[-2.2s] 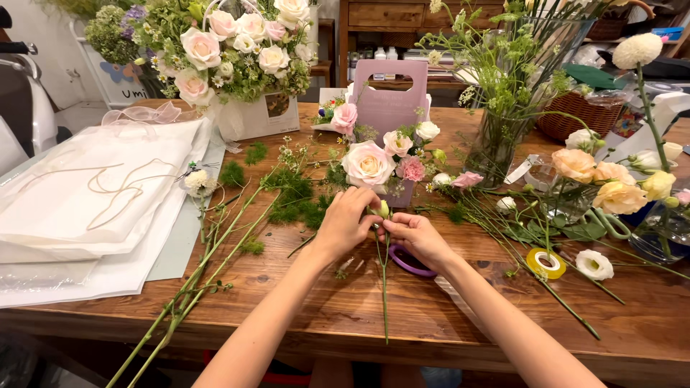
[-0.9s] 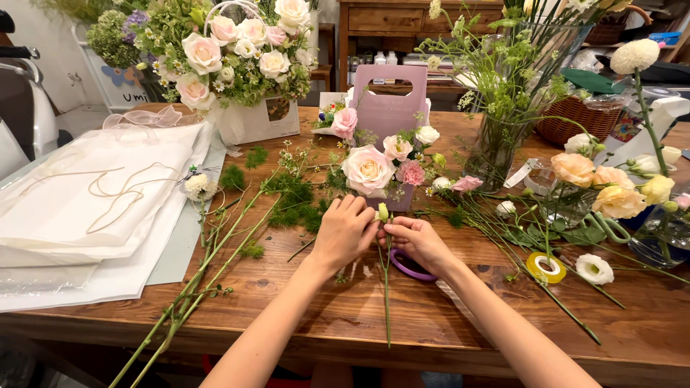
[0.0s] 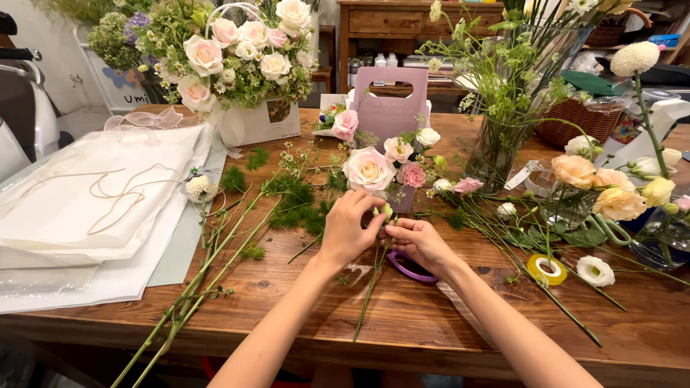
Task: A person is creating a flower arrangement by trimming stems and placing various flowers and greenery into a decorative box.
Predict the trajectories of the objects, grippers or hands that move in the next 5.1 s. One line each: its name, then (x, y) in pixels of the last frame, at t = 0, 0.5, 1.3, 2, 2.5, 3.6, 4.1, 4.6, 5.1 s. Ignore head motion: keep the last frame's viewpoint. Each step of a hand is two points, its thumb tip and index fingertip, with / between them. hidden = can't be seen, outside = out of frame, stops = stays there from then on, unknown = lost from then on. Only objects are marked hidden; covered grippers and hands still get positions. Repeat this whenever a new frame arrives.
left hand: (386, 216)/(384, 207) (386, 219)/(380, 212) (381, 219)/(369, 223) (387, 217)/(382, 208) (390, 224)/(383, 216) (387, 223)/(381, 225) (377, 223)/(383, 227) (380, 209)/(381, 199) (380, 206)/(380, 204)

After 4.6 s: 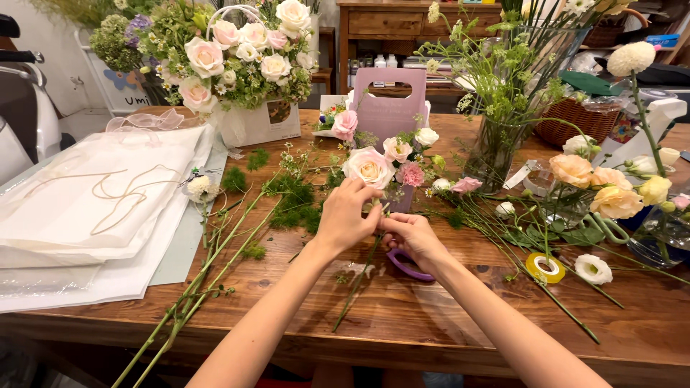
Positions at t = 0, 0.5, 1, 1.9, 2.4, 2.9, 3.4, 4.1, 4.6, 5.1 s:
pale green flower stem: (377, 244) (378, 242) (377, 243) (378, 243) (379, 241) (376, 243) (395, 195) (376, 194) (369, 177) (361, 171)
left hand: (379, 207)/(380, 198) (379, 204)/(380, 202) (380, 198)/(379, 200) (376, 214)/(393, 197) (376, 214)/(397, 204) (386, 214)/(402, 206) (367, 184)/(369, 173) (378, 215)/(378, 213) (368, 197)/(366, 199) (369, 198)/(364, 198)
right hand: (375, 222)/(376, 223) (373, 223)/(377, 224) (372, 222)/(375, 222) (376, 225)/(379, 225) (377, 225)/(379, 226) (383, 224)/(381, 224) (400, 196)/(397, 179) (380, 194)/(377, 174) (393, 227)/(388, 216) (402, 239)/(395, 230)

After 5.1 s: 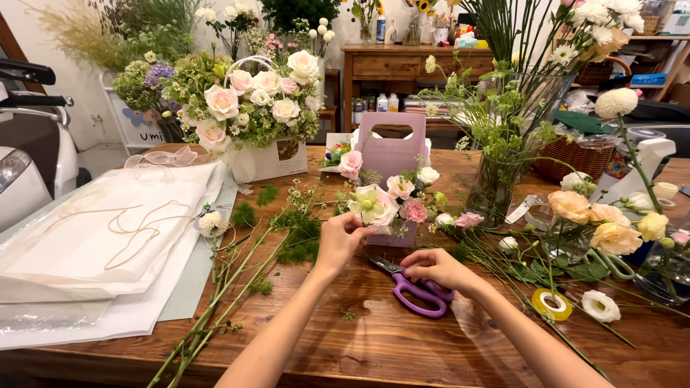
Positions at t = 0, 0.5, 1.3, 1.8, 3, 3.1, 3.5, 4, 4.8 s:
pale green flower stem: (367, 207) (376, 219) (369, 129) (387, 172) (379, 181) (378, 181) (377, 183) (381, 181) (391, 181)
left hand: (375, 232)/(369, 233) (374, 233)/(375, 233) (385, 148)/(373, 148) (381, 186)/(377, 185) (374, 183)/(369, 177) (372, 180)/(368, 177) (374, 182)/(370, 178) (370, 177)/(374, 174) (377, 178)/(375, 173)
right hand: (407, 272)/(400, 264) (406, 275)/(400, 267) (414, 181)/(409, 180) (389, 178)/(385, 170) (390, 186)/(382, 185) (387, 187)/(378, 185) (405, 149)/(397, 149) (390, 175)/(379, 177) (390, 191)/(386, 187)

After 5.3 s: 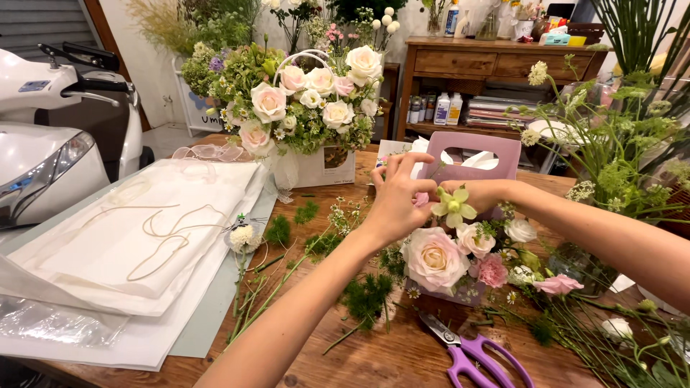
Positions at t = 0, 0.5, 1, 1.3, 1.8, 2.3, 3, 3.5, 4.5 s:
pale green flower stem: (452, 206) (451, 211) (454, 210) (451, 216) (457, 221) (468, 231) (460, 223) stops
left hand: (437, 207)/(433, 203) (435, 211)/(431, 206) (436, 212)/(434, 208) (436, 215)/(432, 210) (439, 221)/(435, 216) (423, 209)/(427, 198) (419, 209)/(419, 197) (409, 199)/(412, 189) (406, 205)/(406, 195)
right hand: (445, 226)/(451, 219) (448, 228)/(456, 222) (449, 225)/(456, 221) (444, 236)/(455, 227) (449, 241)/(461, 231) (446, 247)/(456, 240) (445, 243)/(460, 230) (447, 238)/(457, 230) (450, 233)/(437, 217)

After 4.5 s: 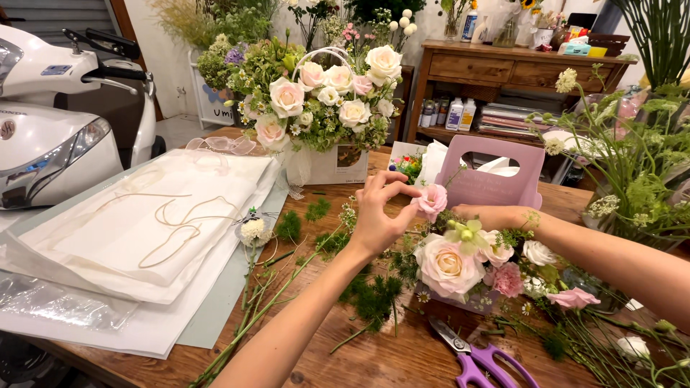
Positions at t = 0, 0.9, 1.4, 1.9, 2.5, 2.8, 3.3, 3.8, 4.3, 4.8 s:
purple-handled scissors: (481, 361) (481, 361) (481, 361) (481, 361) (481, 361) (481, 361) (478, 362) (490, 373) (506, 371) (430, 355)
left hand: (417, 208)/(418, 199) (414, 209)/(415, 201) (417, 210)/(418, 202) (422, 199)/(426, 193) (432, 209)/(435, 201) (412, 227)/(412, 214) (436, 224)/(441, 216) (341, 235)/(350, 228) (274, 227)/(281, 224) (287, 263)/(287, 263)
right hand: (458, 239)/(445, 222) (458, 242)/(449, 226) (457, 256)/(442, 239) (470, 244)/(466, 234) (621, 278)/(602, 255) outside/(588, 376) outside/(497, 387) outside/(488, 360) outside/(503, 366) outside/(422, 350)

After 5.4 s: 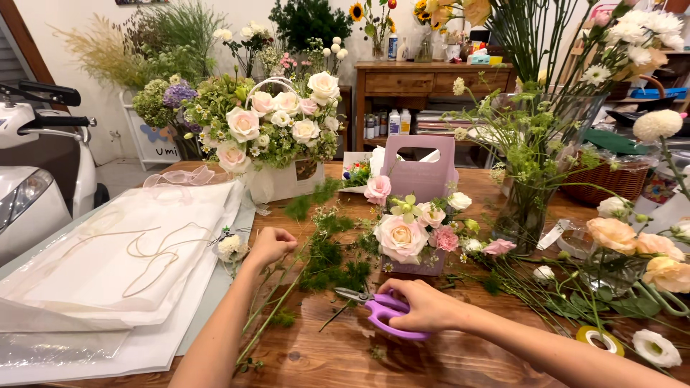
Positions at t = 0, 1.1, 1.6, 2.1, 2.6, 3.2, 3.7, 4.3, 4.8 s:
purple-handled scissors: (388, 311) (324, 283) (331, 282) (467, 323) (490, 324) stops
feathery green fern sprig: (302, 207) (316, 195) (311, 192) (329, 187) (322, 192) (433, 123) (454, 126) (423, 170) (421, 189)
left hand: (297, 243)/(296, 248) (306, 231)/(306, 227) (305, 231)/(304, 227) (327, 229)/(329, 234) (331, 228)/(334, 227) (416, 160)/(415, 157) (406, 146)/(407, 143) (338, 174)/(344, 167) (338, 187)/(345, 182)
right hand: (391, 322)/(379, 299) (305, 287)/(318, 277) (320, 291)/(322, 275) (461, 334)/(456, 309) (479, 319)/(469, 308) (429, 146)/(426, 131) (434, 140)/(436, 139) (423, 177)/(423, 179) (414, 200)/(415, 199)

